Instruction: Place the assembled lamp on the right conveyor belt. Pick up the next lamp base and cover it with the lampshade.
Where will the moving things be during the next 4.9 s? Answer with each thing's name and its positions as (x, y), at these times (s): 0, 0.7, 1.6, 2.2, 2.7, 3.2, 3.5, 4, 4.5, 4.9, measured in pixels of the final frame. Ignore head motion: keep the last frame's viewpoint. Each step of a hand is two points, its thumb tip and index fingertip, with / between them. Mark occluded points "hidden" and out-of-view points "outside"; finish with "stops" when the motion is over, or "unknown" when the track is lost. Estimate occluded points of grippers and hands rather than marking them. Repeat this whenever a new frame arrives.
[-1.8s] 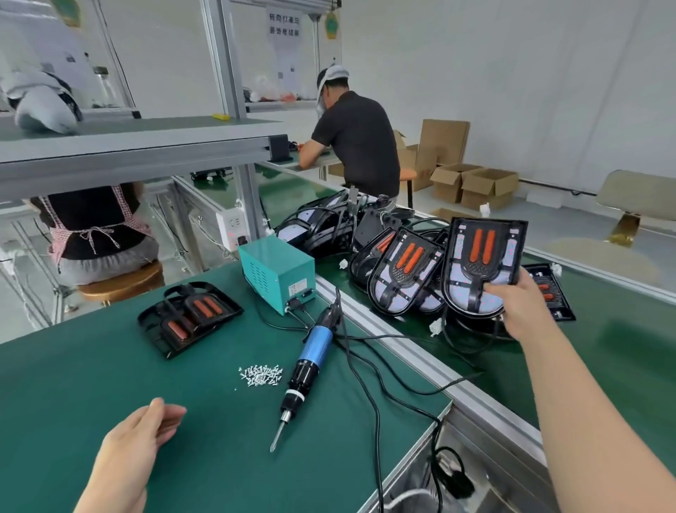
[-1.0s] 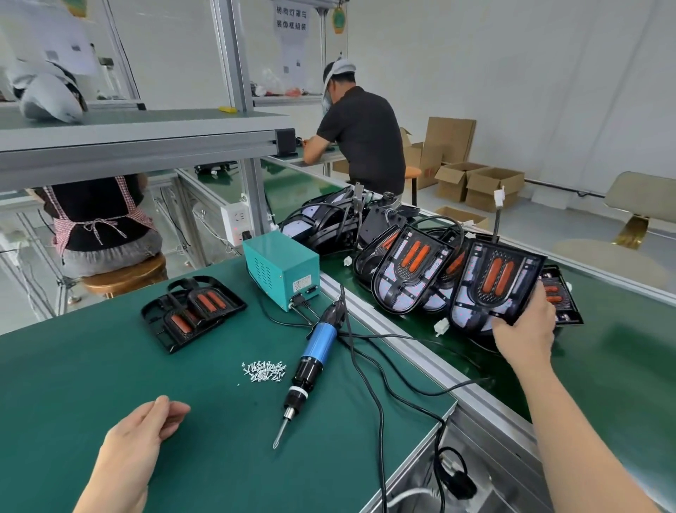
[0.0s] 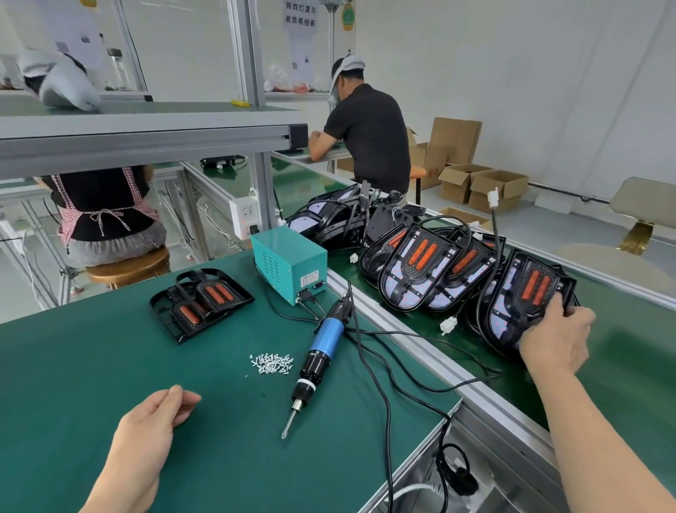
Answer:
lamp base with white LED board and cable: hidden hidden outside outside outside outside outside outside (64, 474) (117, 448)
left hand: (177, 389)/(197, 397) (174, 392)/(195, 399) (96, 410)/(108, 410) outside outside outside outside outside outside outside
right hand: (537, 323)/(561, 299) (423, 311)/(424, 270) (168, 408)/(174, 361) (164, 423)/(150, 391) (159, 426)/(149, 391) (161, 431)/(148, 400) (162, 422)/(148, 393) (156, 411)/(151, 390) (106, 443)/(117, 400) (157, 396)/(146, 381)

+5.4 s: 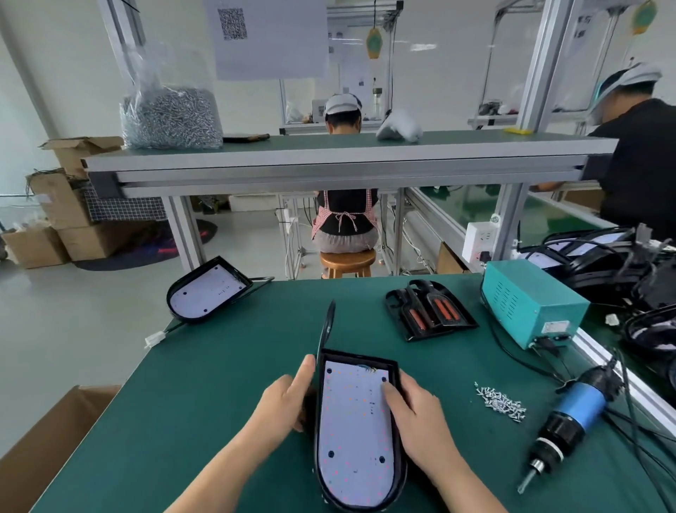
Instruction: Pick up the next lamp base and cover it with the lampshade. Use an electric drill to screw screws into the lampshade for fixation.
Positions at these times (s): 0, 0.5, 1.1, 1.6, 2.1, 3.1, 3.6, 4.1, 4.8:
lamp base with white LED board and cable: (358, 428) (357, 425) (360, 424) (359, 424) (360, 426) (378, 411) (392, 408) (392, 387) (385, 397)
black lampshade with orange strips: (441, 306) (442, 304) (432, 299) (410, 321) (363, 402) (371, 393) (380, 389) (381, 378) (381, 378)
left hand: (313, 355)/(304, 405) (328, 396)/(304, 414) (330, 378)/(304, 422) (320, 374)/(299, 411) (319, 372)/(302, 412) (331, 388)/(327, 423) (367, 346)/(361, 355) (476, 392)/(478, 373) (465, 370)/(477, 376)
right hand: (386, 383)/(375, 366) (426, 322)/(434, 317) (456, 313)/(454, 317) (451, 320)/(460, 305) (389, 355)/(374, 354) (385, 446)/(388, 392) (386, 431)/(404, 374) (416, 407)/(417, 376) (415, 415)/(409, 384)

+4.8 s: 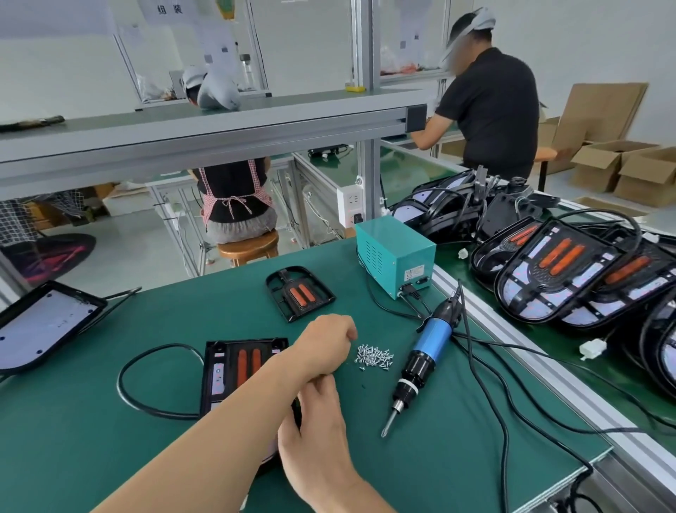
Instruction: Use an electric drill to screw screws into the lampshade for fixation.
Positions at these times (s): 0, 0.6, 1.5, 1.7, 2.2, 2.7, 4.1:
lamp base with white LED board and cable: (241, 393) (236, 399) (236, 399) (236, 399) (236, 399) (236, 399) (254, 402)
blue and black electric screwdriver: (428, 346) (426, 341) (411, 309) (411, 307) (404, 313) (399, 300) (308, 263)
small silver screw: hidden hidden (301, 365) (304, 363) (307, 366) (293, 361) (275, 351)
left hand: (339, 335)/(352, 336) (314, 356)/(322, 352) (298, 369)/(306, 370) (299, 368)/(307, 368) (302, 370)/(308, 369) (291, 373)/(283, 349) (263, 369)/(226, 357)
right hand: (283, 398)/(276, 368) (411, 333)/(452, 327) (413, 261)/(423, 274) (414, 260)/(424, 273) (408, 265)/(413, 275) (399, 259)/(405, 269) (289, 244)/(302, 247)

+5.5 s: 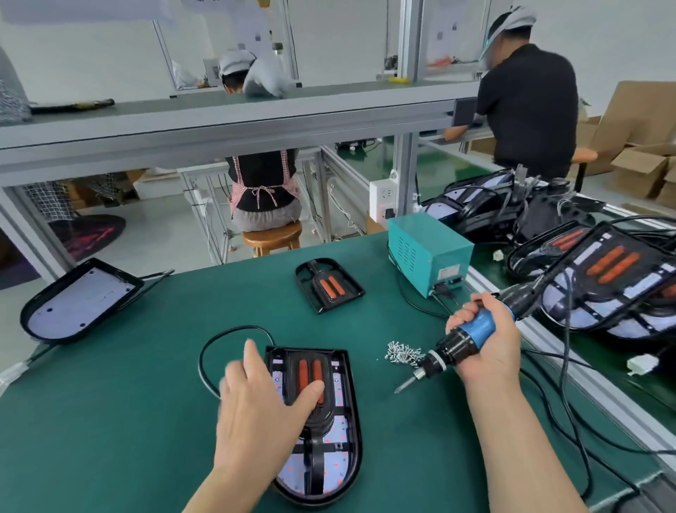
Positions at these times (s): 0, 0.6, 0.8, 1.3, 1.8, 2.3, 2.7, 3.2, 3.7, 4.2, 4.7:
blue and black electric screwdriver: (474, 331) (466, 334) (467, 332) (460, 325) (434, 321) (419, 314) (413, 317) (421, 325) (384, 331) (375, 333) (352, 339)
small silver screw: hidden hidden hidden (348, 384) (320, 396) (308, 391) (300, 392) (338, 418) (329, 446) (328, 447) hidden
left hand: (318, 379)/(248, 339) (395, 352)/(390, 351) (384, 348)/(389, 350) (341, 389)/(343, 382) (318, 405)/(315, 398) (304, 400)/(305, 395) (284, 400)/(295, 395) (263, 381)/(246, 356) (312, 398)/(284, 400) stops
right hand: (474, 291)/(473, 298) (467, 295)/(465, 301) (468, 296)/(465, 301) (459, 283)/(463, 294) (436, 272)/(439, 286) (416, 266)/(420, 276) (405, 274)/(411, 284) (410, 286)/(420, 290) (364, 298)/(374, 301) (352, 304)/(363, 305) (323, 325)/(335, 332)

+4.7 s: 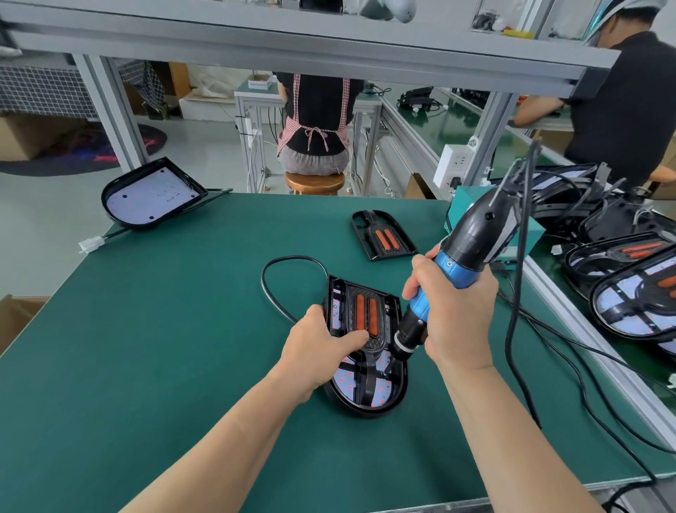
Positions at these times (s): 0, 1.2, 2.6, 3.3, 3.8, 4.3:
black lampshade with orange strips: (367, 330) (374, 317) stops
blue and black electric screwdriver: (444, 279) (528, 329) (552, 287) (533, 281) (518, 277) (498, 260)
small silver screw: hidden hidden (401, 323) (383, 324) (386, 322) (370, 319)
left hand: (369, 329)/(339, 323) (423, 285)/(425, 290) (399, 331)/(403, 320) (386, 337)/(388, 325) (380, 329)/(386, 324) (318, 310)/(323, 289)
right hand: (415, 261)/(428, 268) (537, 294)/(531, 296) (568, 239)/(567, 249) (552, 228)/(552, 240) (537, 229)/(530, 238) (504, 212)/(510, 224)

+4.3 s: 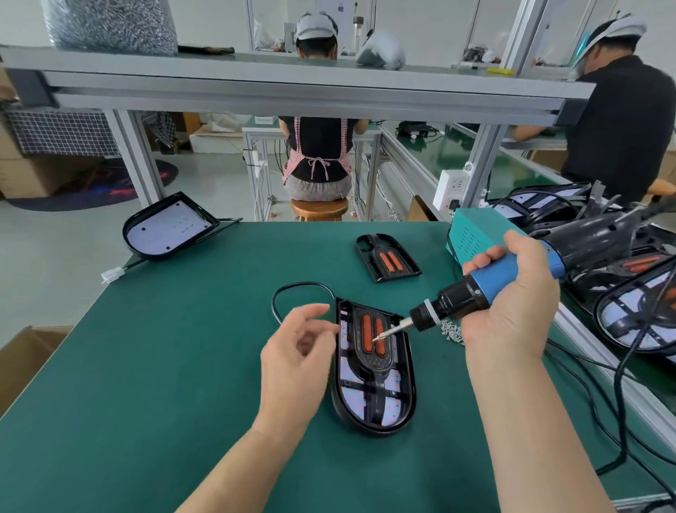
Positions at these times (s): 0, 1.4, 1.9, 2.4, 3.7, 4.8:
black lampshade with orange strips: (374, 350) (371, 355) (373, 360) (372, 351) (377, 328) (377, 328)
blue and black electric screwdriver: (494, 278) (405, 285) (401, 294) (446, 285) (526, 339) (513, 299)
small silver screw: (376, 338) (345, 379) hidden hidden hidden hidden
left hand: (326, 332)/(331, 310) (357, 334)/(329, 354) (358, 337)/(321, 353) (355, 335)/(319, 349) (427, 322)/(427, 324) (395, 347)/(392, 336)
right hand: (496, 234)/(503, 244) (381, 261)/(391, 263) (369, 273)/(381, 277) (427, 251)/(435, 251) (533, 306)/(527, 309) (522, 258)/(525, 271)

